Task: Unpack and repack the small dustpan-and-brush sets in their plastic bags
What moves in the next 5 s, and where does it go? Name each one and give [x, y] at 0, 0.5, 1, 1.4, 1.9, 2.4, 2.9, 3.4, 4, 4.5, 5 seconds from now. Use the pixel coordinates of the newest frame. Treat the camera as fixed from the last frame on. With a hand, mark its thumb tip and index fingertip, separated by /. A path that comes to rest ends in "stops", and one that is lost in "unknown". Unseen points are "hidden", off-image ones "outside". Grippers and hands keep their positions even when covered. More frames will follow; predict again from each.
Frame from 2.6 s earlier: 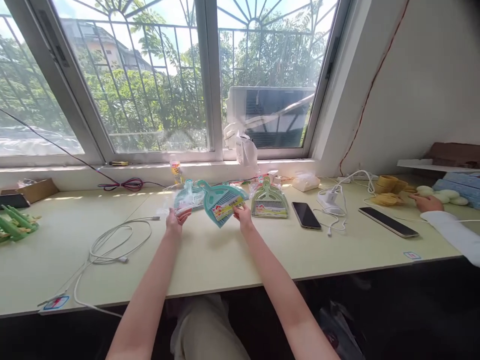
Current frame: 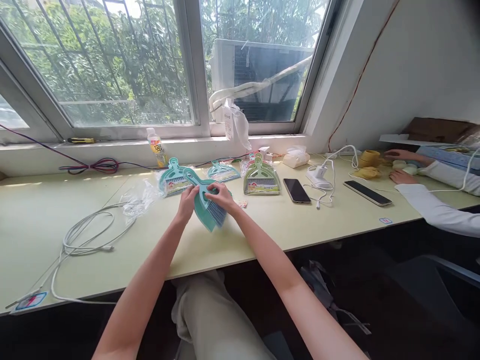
teal dustpan: [205, 207] [157, 181] [194, 221] [194, 221] [194, 221] [194, 221] [193, 224] [190, 222] [191, 221] [206, 223] [208, 218]
small teal brush: [213, 205] [237, 184] [240, 207] [234, 213] [234, 213] [234, 213] [235, 213] [236, 215] [234, 216] [205, 225] [207, 221]
left hand: [200, 185]/[200, 192] [143, 179]/[146, 183] [168, 203]/[167, 209] [157, 199]/[162, 204] [160, 197]/[169, 205] [170, 200]/[174, 209] [180, 203]/[176, 214] [175, 209]/[176, 215] [175, 208]/[176, 215] [184, 213]/[182, 207] [182, 212]/[191, 211]
right hand: [205, 195]/[207, 193] [234, 171]/[230, 176] [221, 207]/[225, 199] [224, 193]/[233, 189] [228, 199]/[231, 199] [235, 189]/[239, 192] [232, 199]/[236, 197] [230, 201]/[234, 198] [230, 207]/[235, 204] [201, 212]/[204, 209] [202, 212]/[202, 210]

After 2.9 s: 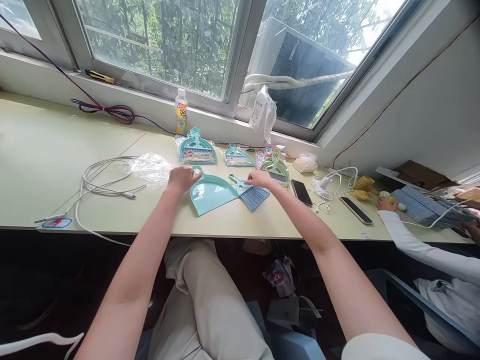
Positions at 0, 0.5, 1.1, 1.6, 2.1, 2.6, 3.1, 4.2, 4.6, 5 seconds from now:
teal dustpan: [212, 193] [209, 191] [210, 190] [224, 196] [226, 193] [212, 176] [197, 153] [213, 155] [224, 165] [224, 164]
small teal brush: [251, 194] [250, 196] [250, 196] [226, 196] [228, 194] [214, 178] [200, 157] [216, 159] [226, 168] [228, 166]
colorful paper label card: [235, 181] [235, 181] [235, 181] [235, 181] [235, 181] [230, 179] [225, 177] [237, 189] [227, 173] [227, 171]
left hand: [200, 171]/[193, 181] [193, 176]/[191, 182] [194, 175]/[191, 182] [202, 182]/[200, 176] [200, 180]/[206, 182] [203, 164]/[201, 157] [188, 159]/[187, 155] [205, 159]/[199, 155] [218, 168]/[213, 163] [220, 173]/[215, 164]
right hand: [246, 182]/[249, 181] [243, 184]/[245, 182] [242, 189]/[247, 188] [218, 186]/[220, 184] [218, 186]/[218, 185] [209, 164]/[213, 165] [226, 179]/[227, 176] [229, 185]/[229, 181] [223, 167]/[226, 169] [228, 168]/[234, 166]

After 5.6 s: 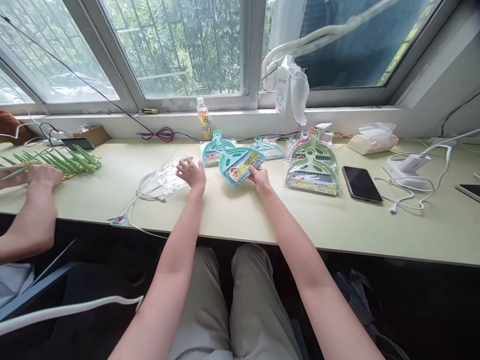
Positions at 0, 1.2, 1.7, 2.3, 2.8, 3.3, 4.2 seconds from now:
teal dustpan: [239, 165] [238, 172] [236, 165] [236, 164] [238, 161] [239, 160] [246, 155]
small teal brush: [241, 166] [240, 172] [238, 167] [237, 165] [240, 162] [241, 161] [247, 157]
clear plastic bag: [169, 179] [188, 162] [211, 150] [225, 154] [230, 155] [236, 155] [245, 153]
left hand: [201, 164]/[197, 162] [204, 171]/[215, 163] [209, 155]/[187, 151] [225, 163]/[227, 160] [225, 165]/[222, 153] [231, 167]/[237, 168] [242, 173]/[242, 166]
right hand: [247, 166]/[248, 167] [246, 170]/[247, 169] [245, 165]/[247, 166] [243, 166]/[246, 167] [247, 165]/[253, 160] [248, 164]/[252, 163] [257, 163]/[258, 162]

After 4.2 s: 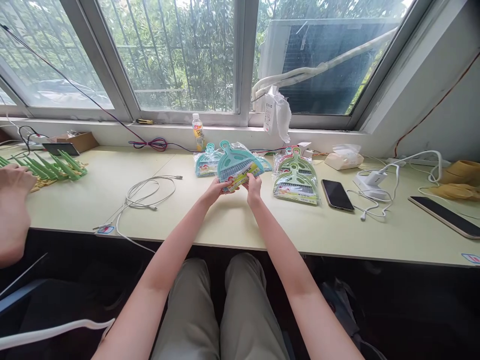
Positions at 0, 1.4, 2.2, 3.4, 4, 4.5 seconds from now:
teal dustpan: [238, 166] [241, 167] [220, 169] [231, 174] [234, 169] [227, 167]
small teal brush: [239, 168] [241, 168] [221, 169] [231, 176] [234, 170] [228, 168]
clear plastic bag: [237, 164] [241, 166] [220, 169] [231, 174] [234, 169] [227, 167]
colorful paper label card: [241, 177] [243, 176] [224, 172] [233, 183] [234, 179] [228, 175]
left hand: [234, 182]/[234, 176] [228, 177]/[230, 173] [210, 179]/[209, 175] [223, 186]/[224, 179] [221, 176]/[214, 162] [214, 177]/[213, 171]

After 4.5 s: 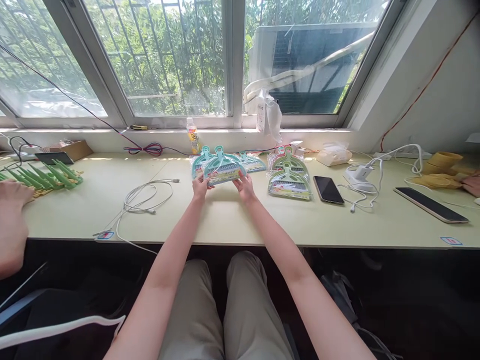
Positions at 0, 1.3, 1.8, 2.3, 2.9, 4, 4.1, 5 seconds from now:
teal dustpan: [223, 168] [206, 166] [206, 168] [220, 173] [213, 162] [209, 168] [210, 167] [228, 166]
small teal brush: [223, 169] [206, 167] [206, 169] [220, 174] [214, 164] [210, 170] [212, 169] [230, 166]
clear plastic bag: [223, 168] [203, 165] [205, 167] [220, 172] [215, 161] [209, 167] [210, 167] [176, 169]
colorful paper label card: [224, 176] [206, 170] [208, 175] [222, 179] [217, 171] [216, 177] [218, 176] [238, 170]
left hand: [211, 178]/[209, 172] [199, 180]/[203, 178] [187, 176]/[191, 173] unknown
right hand: [236, 171]/[238, 169] [222, 163]/[224, 164] [218, 169]/[222, 168] [233, 175]/[239, 167] [230, 174]/[231, 159] [219, 175]/[220, 175] [220, 175]/[222, 175] [241, 171]/[244, 168]

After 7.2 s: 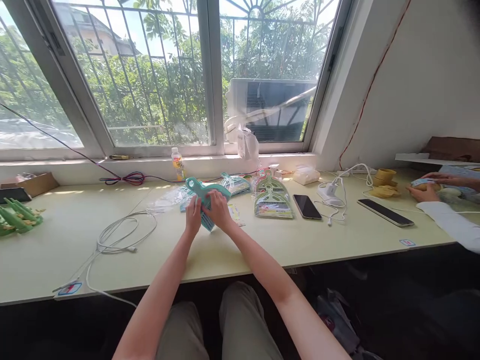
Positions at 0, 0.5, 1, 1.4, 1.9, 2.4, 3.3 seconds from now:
teal dustpan: [210, 203] [211, 207] [209, 218] [208, 226] [233, 237] [233, 237] [213, 216]
small teal brush: [209, 208] [213, 212] [242, 211] [245, 214] [229, 231] [236, 238] [214, 219]
right hand: [205, 202]/[206, 197] [207, 202]/[208, 198] [232, 200]/[237, 201] [235, 209]/[239, 205] [220, 216]/[223, 214] [227, 226]/[229, 222] [212, 203]/[218, 203]

